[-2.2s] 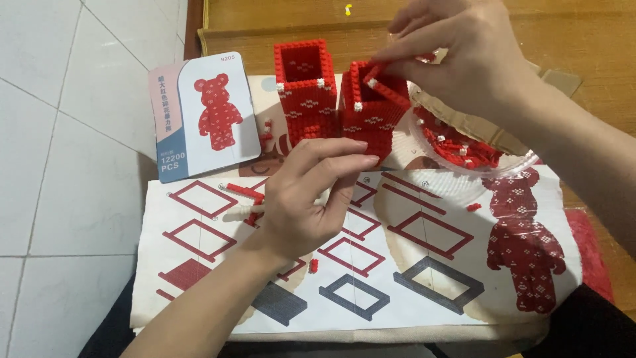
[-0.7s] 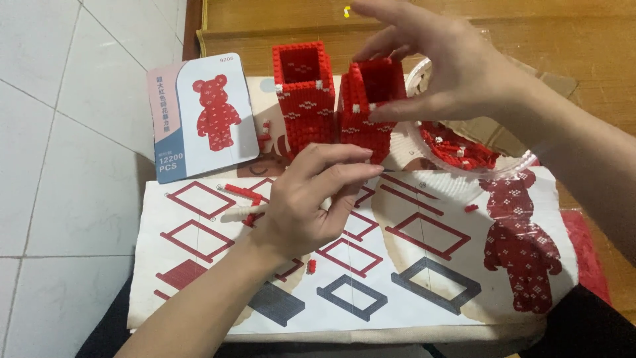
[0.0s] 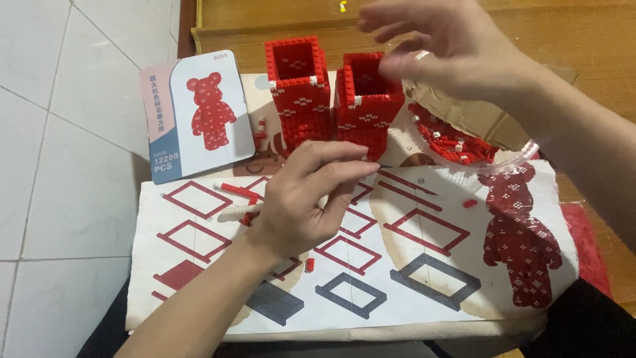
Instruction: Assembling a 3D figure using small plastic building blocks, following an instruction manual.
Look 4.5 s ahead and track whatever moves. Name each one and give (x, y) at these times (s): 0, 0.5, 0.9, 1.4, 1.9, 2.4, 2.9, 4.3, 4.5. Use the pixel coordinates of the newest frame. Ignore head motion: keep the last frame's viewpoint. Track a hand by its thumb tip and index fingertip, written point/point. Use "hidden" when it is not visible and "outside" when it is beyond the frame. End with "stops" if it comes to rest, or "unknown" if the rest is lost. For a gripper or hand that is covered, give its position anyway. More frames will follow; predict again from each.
red three-sided brick frame: (366, 80) (368, 80) (368, 79) (369, 79) (368, 78) (438, 40) outside hidden hidden
red hollow brick bear leg: (366, 113) (366, 113) (366, 113) (366, 113) (366, 113) (364, 86) (364, 99) stops
left hand: (350, 177)/(371, 167) (352, 177)/(372, 168) (354, 178)/(372, 169) (353, 177)/(373, 167) (354, 177)/(373, 167) (422, 125)/(428, 133) (434, 112)/(436, 117) (459, 138)/(477, 141) (460, 125)/(465, 139)
right hand: (385, 67)/(365, 17) (367, 100)/(352, 54) (369, 100)/(356, 54) (372, 103)/(363, 58) (374, 97)/(344, 57) unknown

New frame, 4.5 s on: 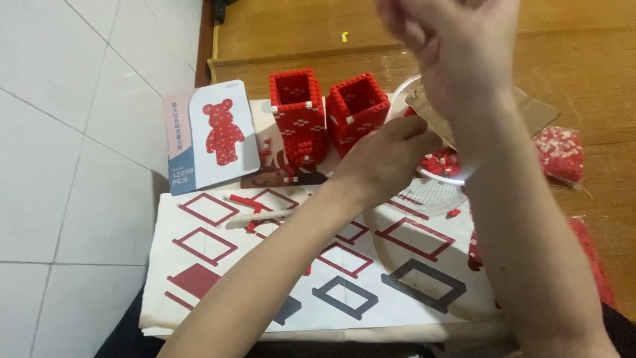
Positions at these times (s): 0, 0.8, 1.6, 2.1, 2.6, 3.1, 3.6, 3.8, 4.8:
red three-sided brick frame: hidden (335, 40) (333, 52) (328, 53) (331, 52) (331, 53) (330, 56) (330, 56) (328, 48)
left hand: (431, 141)/(439, 153) (305, 115)/(301, 96) (303, 117)/(301, 99) (308, 105)/(306, 97) (303, 111)/(305, 103) (299, 113)/(302, 100) (299, 113)/(302, 102) (303, 115)/(300, 102) (299, 111)/(296, 96)
right hand: (393, 3)/outside (350, 76)/(349, 42) (344, 90)/(356, 68) (336, 92)/(352, 75) (345, 90)/(359, 70) (344, 94)/(360, 75) (342, 96)/(358, 78) (339, 96)/(357, 79) (337, 90)/(358, 73)

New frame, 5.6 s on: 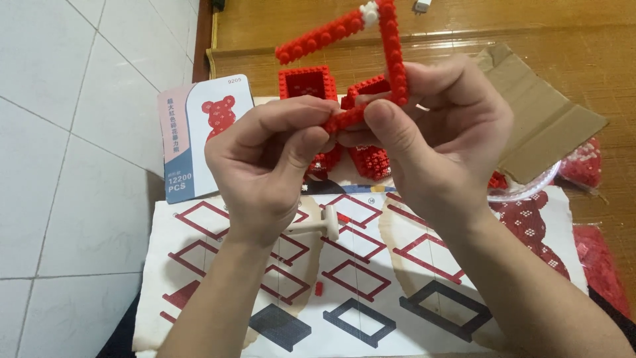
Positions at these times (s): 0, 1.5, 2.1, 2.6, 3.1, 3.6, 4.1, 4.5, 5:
red three-sided brick frame: (362, 56) (356, 60) (440, 52) (435, 34) (388, 37) (366, 45) (391, 49) (466, 31) (459, 26)
booklet with red bear picture: (201, 134) (201, 134) (201, 134) (201, 134) (201, 134) (201, 134) (201, 134) (206, 138) (285, 162)
left hand: (321, 131)/(321, 115) (327, 123)/(325, 113) (368, 92)/(372, 74) (370, 71)/(380, 63) (361, 99)/(370, 73) (352, 104)/(364, 96) (262, 105)/(311, 68) (175, 110)/(155, 125) (109, 46)/(111, 64)
right hand: (371, 108)/(397, 87) (366, 104)/(398, 92) (451, 39)/(452, 30) (422, 32)/(449, 35) (391, 62)/(423, 46) (378, 74)/(403, 60) (404, 43)/(410, 34) outside (476, 6)/outside

